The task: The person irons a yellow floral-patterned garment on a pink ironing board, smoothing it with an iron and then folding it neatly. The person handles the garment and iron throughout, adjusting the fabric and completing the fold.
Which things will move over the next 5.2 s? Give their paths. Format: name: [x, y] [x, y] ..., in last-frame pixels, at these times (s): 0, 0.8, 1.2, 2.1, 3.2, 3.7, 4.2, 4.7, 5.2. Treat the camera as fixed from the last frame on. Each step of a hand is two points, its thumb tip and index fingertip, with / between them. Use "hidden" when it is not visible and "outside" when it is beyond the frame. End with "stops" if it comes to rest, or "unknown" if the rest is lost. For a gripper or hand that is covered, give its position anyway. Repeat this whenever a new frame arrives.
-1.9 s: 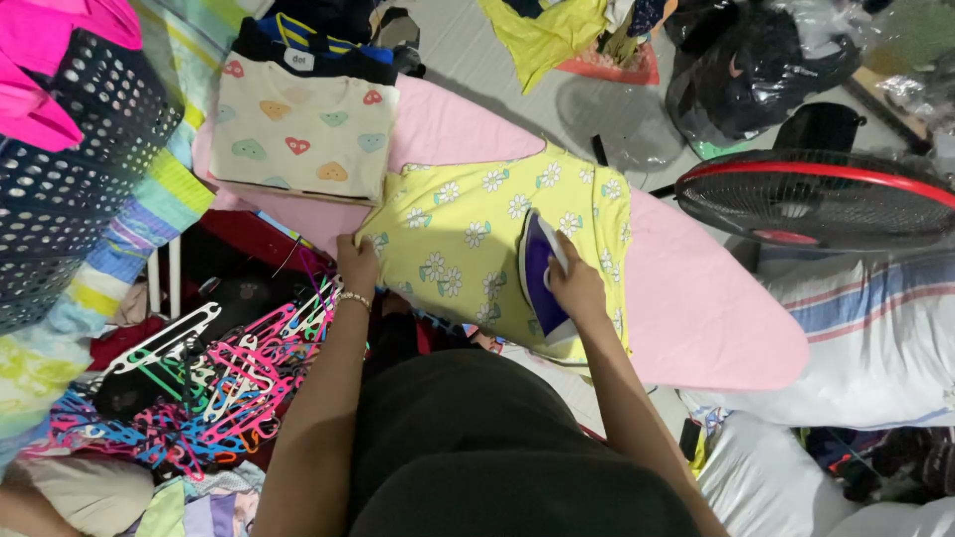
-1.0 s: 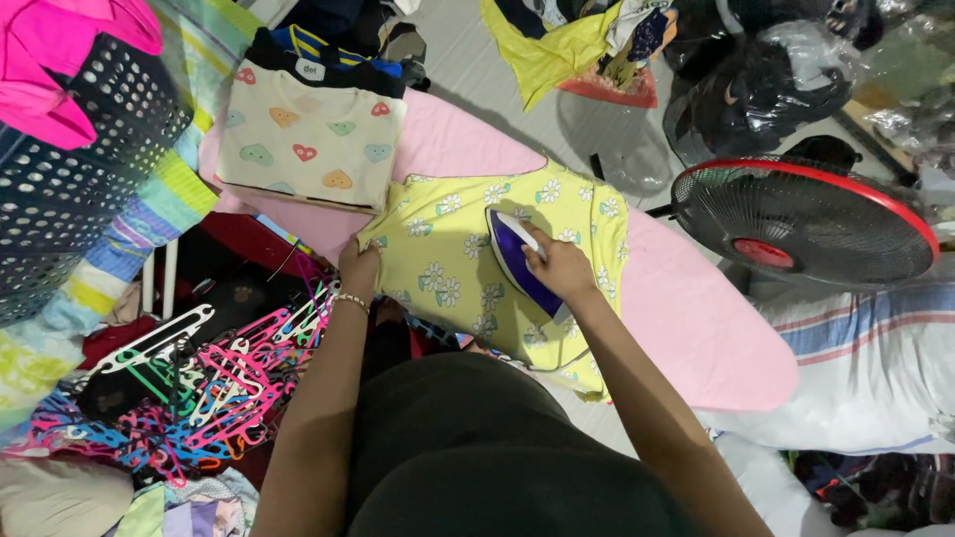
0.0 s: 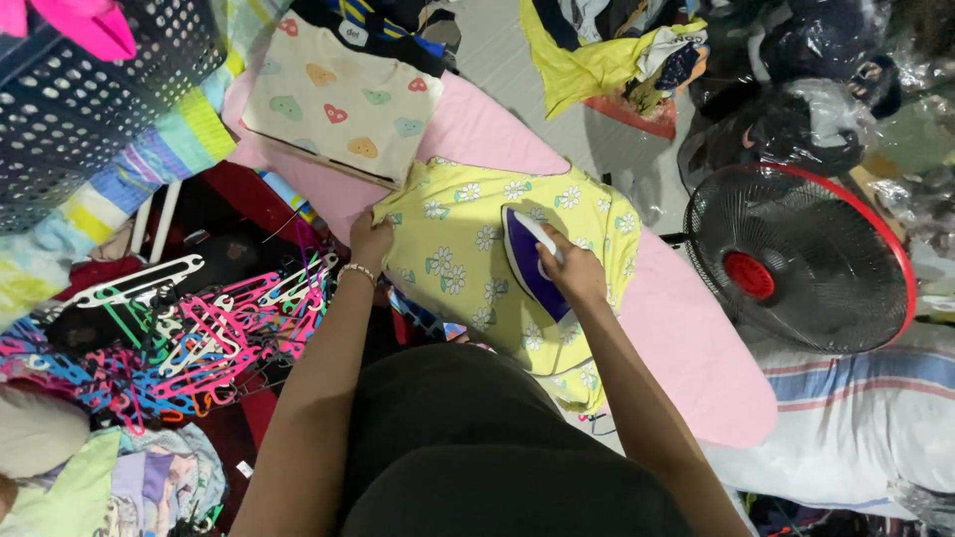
purple and white iron: [537, 264] [521, 256] [515, 255] [518, 249] [519, 226] [511, 217] [495, 207] [538, 232] [486, 223]
yellow floral garment: [497, 263] [503, 264] [504, 262] [507, 249] [508, 244] [508, 239] [512, 235] [500, 226] [518, 234]
left hand: [393, 213]/[375, 209] [395, 224]/[386, 216] [394, 223]/[379, 215] [432, 158]/[436, 144] [427, 129]/[408, 135] [426, 139]/[413, 137] [418, 123]/[414, 122] stops
right hand: [537, 246]/[539, 227] [521, 246]/[539, 241] [512, 247]/[532, 246] [500, 229]/[528, 244] [509, 199]/[536, 217] [496, 192]/[523, 206] [475, 180]/[504, 197] [531, 201]/[554, 225] [476, 182]/[497, 208]

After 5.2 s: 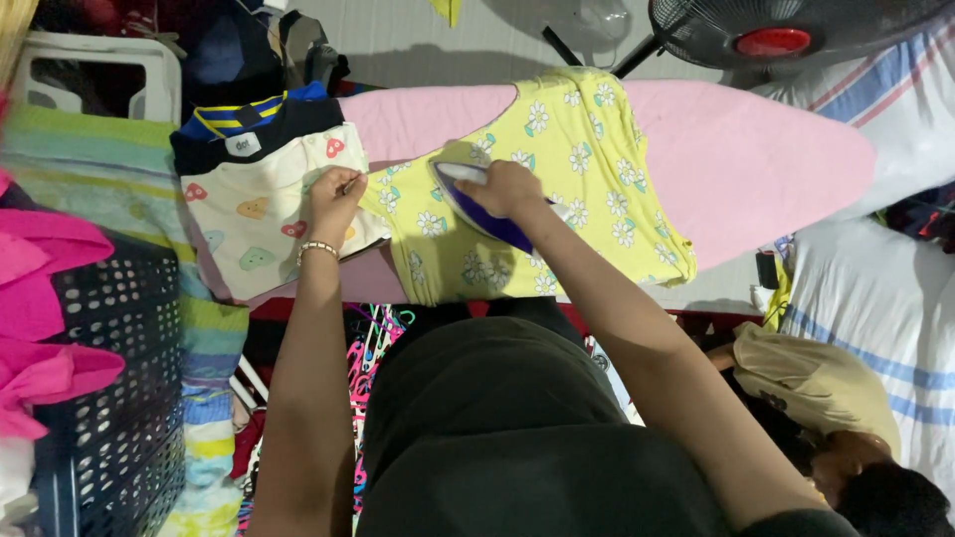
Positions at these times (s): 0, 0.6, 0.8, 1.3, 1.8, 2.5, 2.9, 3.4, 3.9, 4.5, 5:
purple and white iron: [486, 204] [539, 207] [609, 199] [746, 172] [754, 176] stops
yellow floral garment: [522, 194] [520, 195] [519, 192] [546, 190] [542, 191] [543, 215] [540, 223] [542, 225] [547, 223] [543, 222] [555, 223]
left hand: [365, 176]/[360, 174] [366, 178]/[360, 175] [370, 175]/[357, 171] [524, 169]/[547, 117] [524, 163]/[492, 106] [471, 223]/[462, 233] [469, 254]/[466, 260] stops
right hand: [453, 188]/[487, 188] [523, 194]/[551, 196] [604, 178]/[630, 183] [766, 154]/[800, 149] [630, 224]/[659, 191] [669, 240]/[674, 251] [645, 217]/[648, 214] [645, 177]/[645, 187] [654, 175]/[668, 174] [565, 145]/[549, 131] [591, 151]/[584, 108]

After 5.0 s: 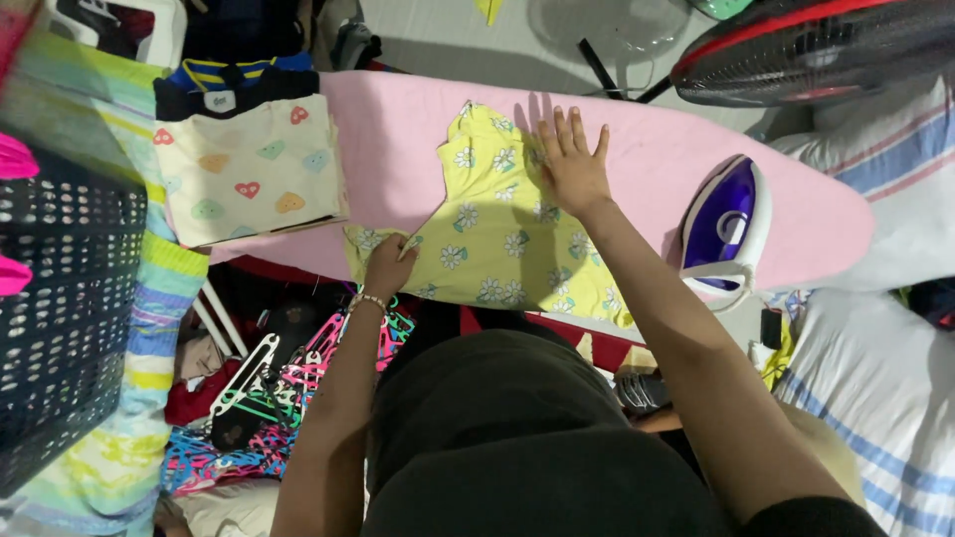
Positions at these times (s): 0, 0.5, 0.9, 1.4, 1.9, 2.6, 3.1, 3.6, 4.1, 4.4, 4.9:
purple and white iron: [725, 227] [725, 221] [700, 228] [576, 276] [585, 274] [579, 246] [565, 233] [567, 223] [559, 220] [556, 222] [561, 215]
yellow floral garment: [500, 233] [513, 230] [526, 232] [514, 225] [520, 232] [522, 228] [501, 224] [493, 221] [475, 222] stops
left hand: [414, 249]/[409, 255] [435, 253]/[422, 237] [478, 223]/[472, 196] [501, 179]/[507, 169] [548, 173]/[548, 164] [530, 148]/[532, 124] [475, 159]/[433, 145] [444, 155]/[438, 158] [439, 150]/[424, 143] [438, 145]/[423, 128] [466, 99]/[456, 102]
right hand: [544, 168]/[542, 123] [726, 227]/[778, 213] [711, 241]/[736, 225] [583, 286]/[605, 275] [575, 268]/[597, 271] [578, 226]/[600, 235] [556, 220]/[579, 219] [558, 203]/[584, 205] [545, 203]/[573, 204] [531, 198]/[569, 212] [529, 195]/[566, 199]

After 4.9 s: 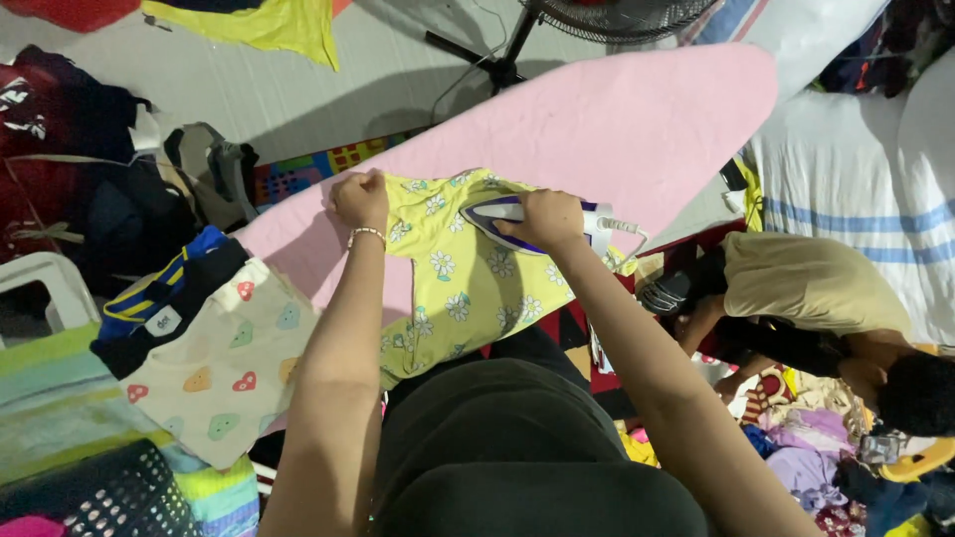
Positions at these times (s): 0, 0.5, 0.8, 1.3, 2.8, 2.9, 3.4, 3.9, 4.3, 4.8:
purple and white iron: [527, 222] [519, 208] [516, 203] [513, 193] [388, 230] [373, 234] [360, 258] [430, 204] [430, 153] [442, 137]
left hand: [379, 173]/[372, 180] [399, 192]/[373, 167] [367, 167]/[363, 165] [364, 152]/[358, 152] [366, 248]/[359, 248] [367, 248]/[360, 248] [359, 244]/[357, 252] [381, 161]/[365, 160] [363, 147]/[359, 154] [359, 159]/[353, 157]
right hand: [494, 230]/[526, 210] [492, 225]/[523, 205] [493, 218]/[522, 201] [491, 199]/[525, 193] [421, 210]/[450, 193] [411, 213]/[443, 194] [407, 236]/[433, 216] [448, 215]/[477, 201] [440, 179]/[471, 171] [417, 174]/[446, 164]

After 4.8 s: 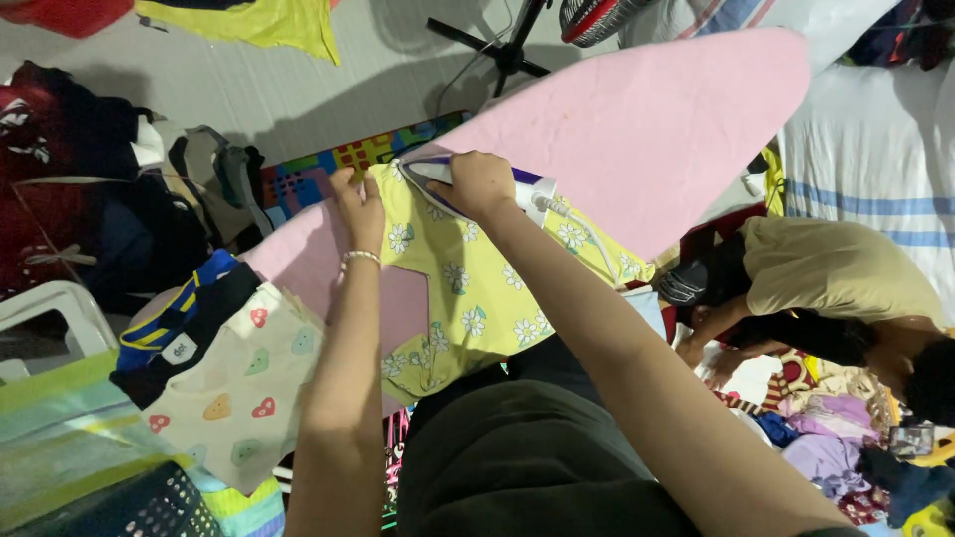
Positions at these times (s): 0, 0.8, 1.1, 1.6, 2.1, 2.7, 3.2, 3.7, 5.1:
purple and white iron: [464, 186] [639, 199] [702, 155] [726, 162] stops
yellow floral garment: [472, 283] [501, 269] [505, 271] [519, 295] [557, 313] [617, 346] [502, 240] [499, 234] [487, 208]
left hand: [369, 177]/[363, 174] [450, 338]/[430, 328] [451, 324]/[444, 323] [495, 343]/[490, 336] [459, 412]/[446, 399] [389, 439]/[381, 400] [441, 331]/[396, 318] [461, 370]/[415, 368] [388, 300]/[361, 295]
right hand: [431, 192]/[460, 179] [611, 174]/[641, 164] [688, 123]/[726, 106] [493, 334]/[450, 329] [609, 185]/[605, 172] [875, 35]/[850, 26] [612, 217]/[627, 172] [631, 268]/[647, 255] [647, 163]/[648, 144]

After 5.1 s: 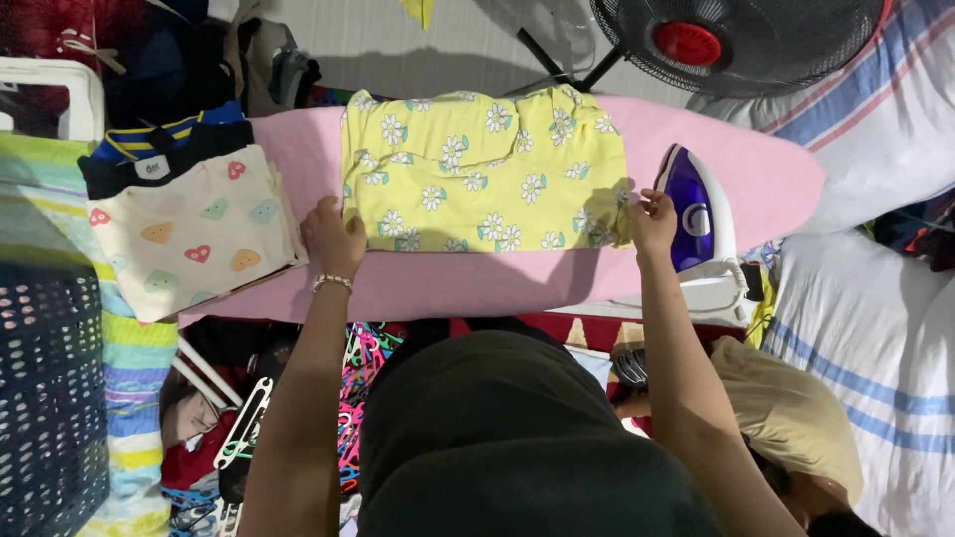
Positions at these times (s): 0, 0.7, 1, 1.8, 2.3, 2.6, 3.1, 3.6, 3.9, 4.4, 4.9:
yellow floral garment: [480, 173] [493, 174] [484, 171] [480, 212] [489, 214] [493, 212] [487, 190] [486, 189] [487, 167] [491, 163] [478, 199]
left hand: [358, 218]/[338, 202] [431, 198]/[444, 174] [389, 214]/[396, 208] [347, 328]/[364, 308] [343, 291]/[341, 278] [349, 263]/[348, 259] [390, 261]/[374, 253] [338, 249]/[327, 238] [330, 148]/[303, 137] [296, 152]/[289, 143] [326, 257]/[331, 264]
right hand: [638, 208]/[646, 192] [501, 206]/[479, 174] [524, 211]/[526, 188] [600, 331]/[602, 323] [644, 319]/[636, 306] [641, 259]/[631, 245] [582, 251]/[610, 236] [634, 236]/[631, 234] [654, 142]/[649, 145] [706, 131]/[694, 138] [625, 252]/[629, 259]

